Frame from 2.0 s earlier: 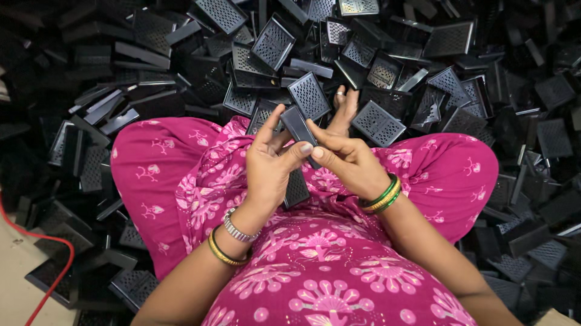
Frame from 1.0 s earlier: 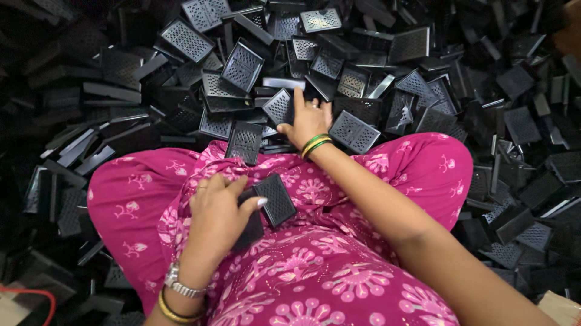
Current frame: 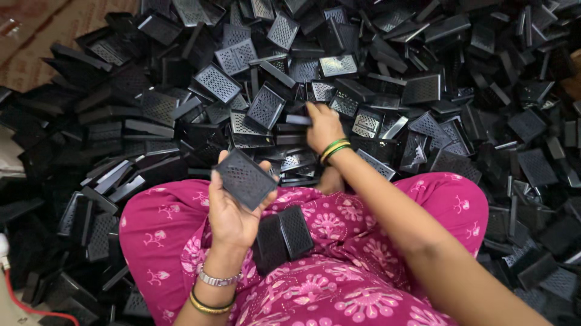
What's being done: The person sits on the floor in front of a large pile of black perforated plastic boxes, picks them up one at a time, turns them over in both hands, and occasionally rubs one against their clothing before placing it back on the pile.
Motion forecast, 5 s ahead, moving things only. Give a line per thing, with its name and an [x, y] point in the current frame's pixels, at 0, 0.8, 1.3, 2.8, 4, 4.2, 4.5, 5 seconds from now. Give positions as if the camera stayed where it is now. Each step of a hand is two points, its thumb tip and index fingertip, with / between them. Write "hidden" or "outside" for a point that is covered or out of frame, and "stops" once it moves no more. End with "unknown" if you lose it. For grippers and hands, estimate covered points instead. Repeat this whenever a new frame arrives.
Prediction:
black perforated box half: [245, 179] [281, 180] [276, 187] [316, 251] [311, 240] stops
black perforated box half: [299, 120] [296, 182] [282, 185] [316, 250] [311, 240] stops
black perforated box half: [377, 166] [377, 166] [377, 166] [366, 151] [310, 126] [322, 138] [410, 114] [392, 126]
left hand: [217, 175]/[229, 151] [289, 192]/[263, 156] [285, 204]/[266, 168] [310, 239]/[301, 221] [276, 185]/[264, 163] [290, 182]/[275, 154] [287, 156]/[279, 145] [298, 130]/[299, 119]
right hand: [311, 123]/[305, 106] [308, 203]/[300, 175] [297, 224]/[286, 196] [361, 175]/[376, 143] [312, 150]/[320, 113] [319, 161]/[330, 119] [393, 124]/[399, 115] [399, 126]/[394, 123]

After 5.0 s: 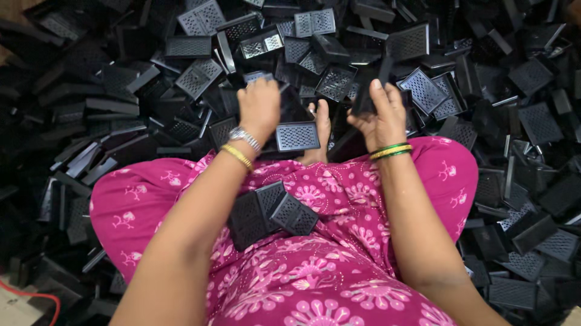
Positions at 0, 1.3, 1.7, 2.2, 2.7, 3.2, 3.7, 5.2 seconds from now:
black perforated box half: [372, 86] [264, 153] [279, 173] [292, 226] stops
black perforated box half: [290, 104] [258, 152] [280, 165] [303, 219] [303, 219] [303, 219] [303, 219] hidden
black perforated box half: hidden hidden hidden [296, 150] [220, 161] [227, 164] [257, 162] [319, 218]
black perforated box half: hidden hidden hidden hidden hidden [268, 102] [262, 161] [319, 218]
left hand: [274, 98]/[274, 86] [262, 164]/[245, 125] [265, 195]/[263, 169] [243, 176]/[237, 162] [224, 157]/[229, 145] [183, 157]/[195, 135] [241, 167]/[230, 138] [242, 186]/[246, 174]
right hand: [376, 85]/[374, 83] [272, 194]/[271, 145] [292, 196]/[284, 167] [302, 156]/[292, 134] [252, 135]/[254, 119] [269, 127]/[272, 103] [267, 188]/[256, 160] [313, 102]/[317, 99]

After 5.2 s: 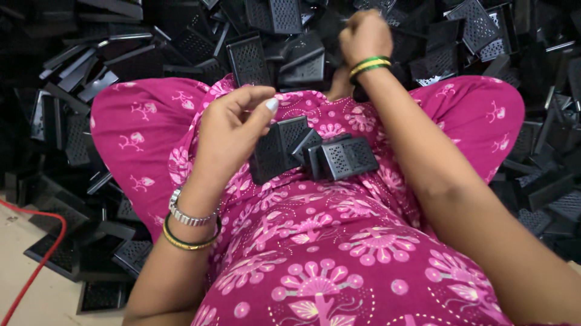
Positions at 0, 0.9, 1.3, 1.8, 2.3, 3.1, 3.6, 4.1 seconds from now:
black perforated box half: hidden [417, 5] [405, 1] [359, 28] [310, 52] [307, 62] [321, 69] [329, 100]
black perforated box half: hidden hidden [289, 91] [290, 32] [294, 53] [298, 65] [314, 71] [325, 101]
left hand: [274, 102]/[275, 92] [320, 64]/[318, 61] [316, 91]/[318, 68] outside [298, 45]/[281, 17] [299, 58]/[285, 34] [308, 67]/[294, 36] [325, 96]/[308, 54]
right hand: [347, 26]/[352, 23] outside outside [371, 18]/[349, 14] [325, 70]/[318, 39] [319, 87]/[312, 49] [326, 102]/[325, 57] [325, 138]/[325, 81]

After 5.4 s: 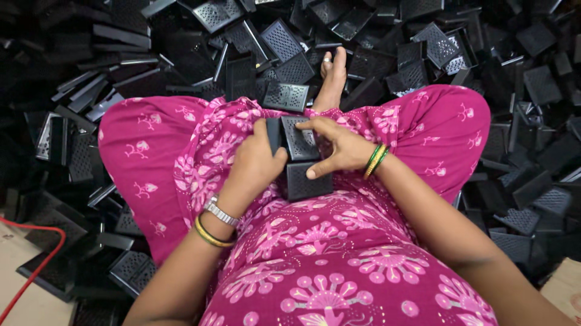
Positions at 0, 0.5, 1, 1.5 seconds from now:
black perforated plastic box: [274, 136] [278, 130] [279, 125] [267, 114]
black perforated plastic box: hidden [272, 162] [278, 154] [272, 148]
black perforated box half: [309, 179] [306, 180] [312, 179] [431, 156]
black perforated box half: [300, 138] [303, 152] [312, 166] [426, 144]
left hand: [281, 149]/[261, 122] [288, 137]/[270, 114] [272, 122]/[263, 107] [249, 110]/[250, 96]
right hand: [312, 179]/[300, 124] [307, 192]/[292, 126] [324, 203]/[305, 139] [434, 192]/[447, 134]

